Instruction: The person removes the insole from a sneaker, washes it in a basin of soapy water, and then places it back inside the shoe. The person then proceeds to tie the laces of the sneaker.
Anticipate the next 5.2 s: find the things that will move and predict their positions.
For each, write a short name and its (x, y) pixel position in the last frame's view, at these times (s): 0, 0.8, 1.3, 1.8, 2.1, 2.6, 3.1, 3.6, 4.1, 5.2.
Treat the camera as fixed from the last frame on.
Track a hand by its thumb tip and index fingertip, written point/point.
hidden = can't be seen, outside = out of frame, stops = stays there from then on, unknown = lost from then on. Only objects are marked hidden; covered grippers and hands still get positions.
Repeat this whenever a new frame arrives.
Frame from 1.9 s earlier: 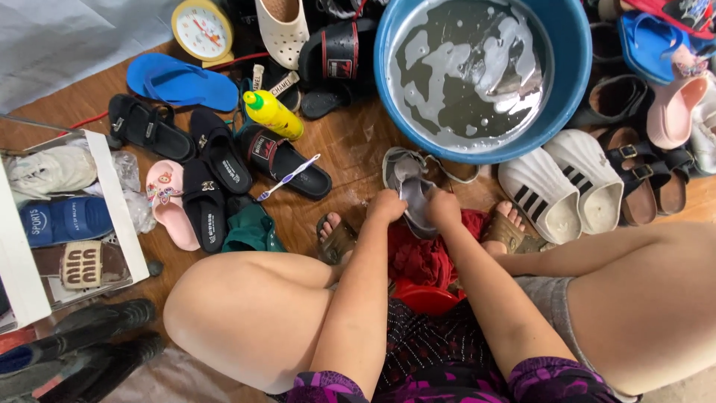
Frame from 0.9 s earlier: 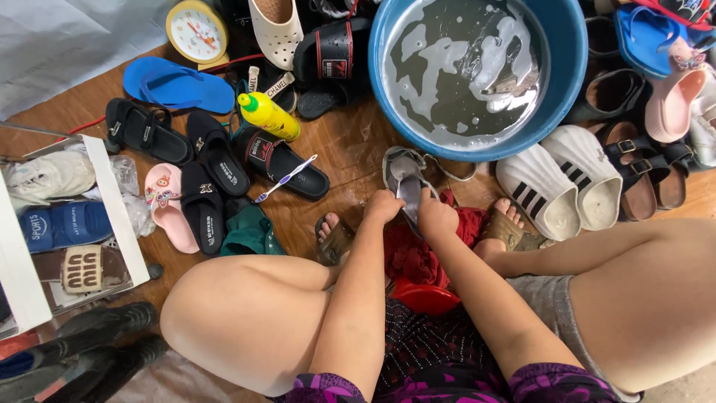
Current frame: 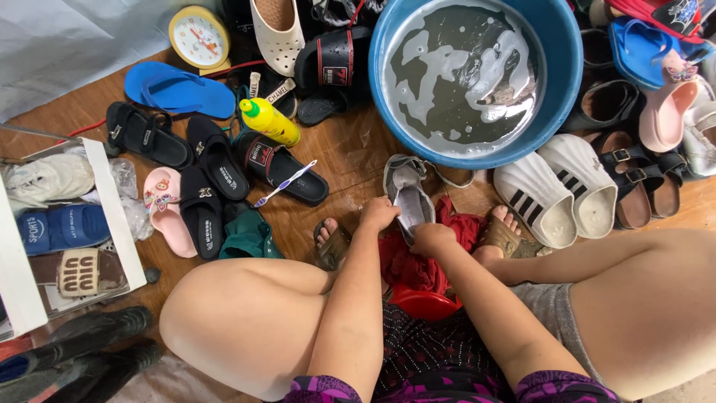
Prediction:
grey sneaker with blue stripes and white laces: (409, 197) (410, 198) (409, 199) (406, 202) (406, 203) (406, 204) (404, 201) (377, 193) (355, 193) (354, 166)
left hand: (400, 215)/(392, 215) (399, 211)/(392, 212) (399, 210)/(392, 210) (397, 212)/(391, 210) (395, 211)/(392, 206) (396, 211)/(392, 205) (394, 209)/(390, 206) (407, 228)/(403, 241) (378, 212)/(372, 208) (320, 191)/(322, 179)
right hand: (414, 251)/(424, 240) (407, 242)/(406, 235) (405, 246)/(406, 235) (414, 190)/(424, 171) (418, 200)/(409, 193) (425, 196)/(420, 190) (415, 202)/(427, 179) (391, 195)/(395, 176) (373, 193)/(374, 170) (383, 197)/(410, 153)

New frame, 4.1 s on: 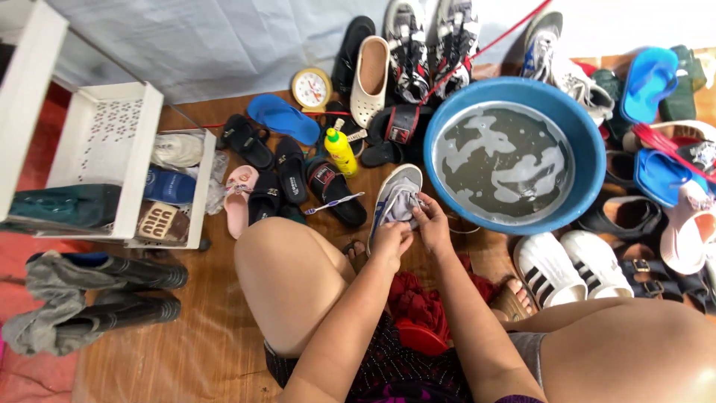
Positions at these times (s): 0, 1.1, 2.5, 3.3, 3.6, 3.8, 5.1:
grey sneaker with blue stripes and white laces: (396, 204) (403, 166) (360, 171) (382, 173) (402, 184) (399, 185) (409, 194)
left hand: (409, 223)/(406, 222) (375, 178)/(378, 172) (363, 177)/(362, 172) (392, 189)/(393, 172) (416, 176)/(404, 174) (410, 171)/(404, 173) (419, 182)/(413, 182)
right hand: (410, 208)/(416, 192) (417, 192)/(444, 166) (486, 211)/(488, 197) (520, 239)/(521, 235) (443, 203)/(433, 184) (439, 203)/(432, 189) (435, 200)/(438, 200)

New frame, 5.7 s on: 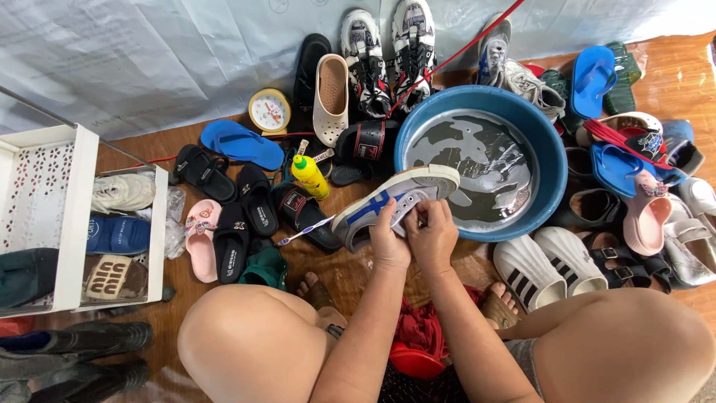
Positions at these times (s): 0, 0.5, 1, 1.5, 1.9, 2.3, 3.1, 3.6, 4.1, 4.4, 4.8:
left hand: (398, 198)/(393, 196) (399, 196)/(393, 202) (404, 196)/(395, 197) (408, 190)/(394, 204) (412, 197)/(399, 204) (405, 197)/(393, 202) (411, 203)/(395, 198) (395, 198)/(387, 206) (398, 200)/(387, 209) (407, 238)/(395, 238) (395, 217)/(401, 194)
right hand: (413, 209)/(419, 211) (409, 213)/(412, 207) (415, 206)/(416, 204) (418, 207)/(418, 207) (424, 207)/(425, 207) (416, 208)/(418, 205) (419, 209)/(417, 207) (414, 209)/(412, 209) (415, 208)/(414, 208) (426, 200)/(425, 201) (411, 203)/(410, 204)

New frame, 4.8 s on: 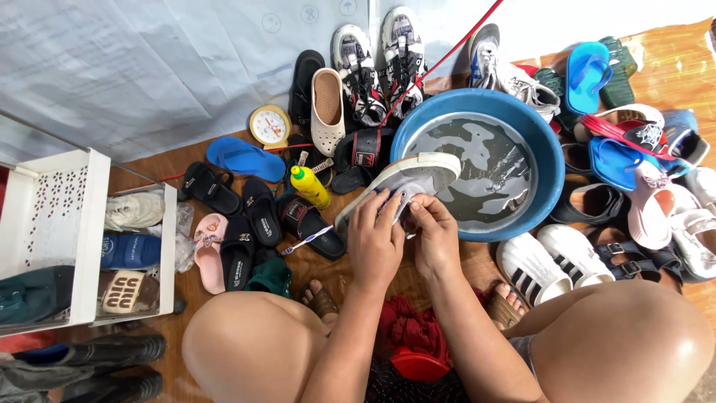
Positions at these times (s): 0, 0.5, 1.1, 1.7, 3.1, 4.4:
grey sneaker with blue stripes and white laces: (397, 190) (405, 212) (408, 214) (404, 196) (394, 258) (393, 245)
left hand: (396, 217)/(401, 195) (386, 207)/(389, 206) (389, 212)/(395, 210) (400, 215)/(403, 211) (387, 249)/(390, 249) (385, 241)/(387, 244)
right hand: (412, 202)/(411, 204) (406, 207)/(407, 207) (408, 214)/(409, 210) (407, 213)/(405, 206) (460, 190)/(458, 189) (455, 216)/(452, 205)

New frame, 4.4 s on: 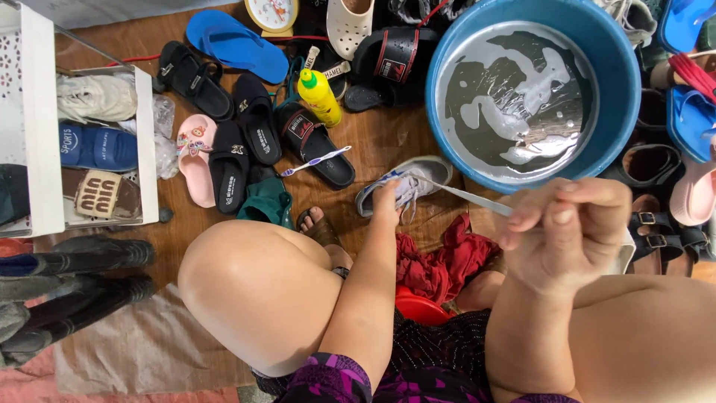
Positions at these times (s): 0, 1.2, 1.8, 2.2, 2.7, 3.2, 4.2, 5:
grey sneaker with blue stripes and white laces: (404, 186) (408, 89) (424, 118) (394, 130) (388, 142) (388, 149) (394, 200) (387, 208)
left hand: (396, 181)/(397, 183) (394, 138)/(361, 97) (431, 188)/(404, 133) (425, 194)/(414, 158) (417, 212)/(385, 172) (417, 216)/(375, 181) (395, 185)/(386, 185) (386, 219)/(394, 218)
right hand: (566, 214)/(567, 199) (434, 183)/(435, 162) (412, 195)/(411, 173) (412, 206)/(409, 192) (409, 197)/(412, 194) (409, 196)/(414, 197) (517, 180)/(505, 161) (421, 209)/(413, 205)

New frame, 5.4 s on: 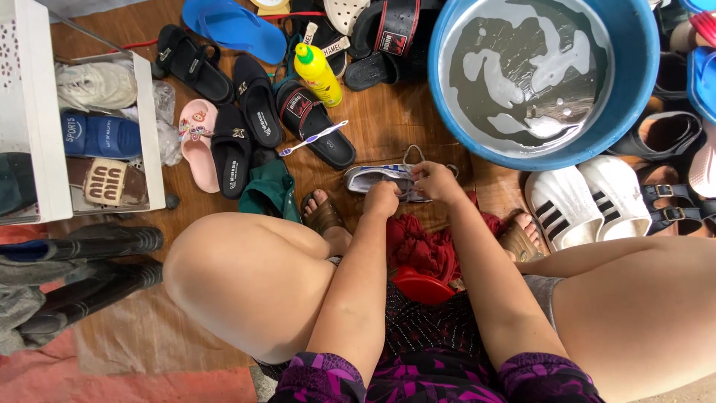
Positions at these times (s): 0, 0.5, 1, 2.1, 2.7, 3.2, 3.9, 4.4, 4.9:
left hand: (392, 197)/(400, 196) (393, 195)/(398, 195) (396, 192)/(398, 194) (391, 196)/(396, 198) (388, 195)/(391, 193) (393, 196)/(399, 192) (399, 194)/(404, 191) (405, 204)/(405, 187) (376, 214)/(377, 207)
right hand: (419, 187)/(413, 173) (403, 187)/(400, 183) (403, 188)/(404, 182) (408, 194)/(402, 189) (412, 190)/(403, 191) (413, 198)/(409, 185) (391, 257)/(394, 252) (401, 263)/(410, 260) (448, 190)/(443, 185)

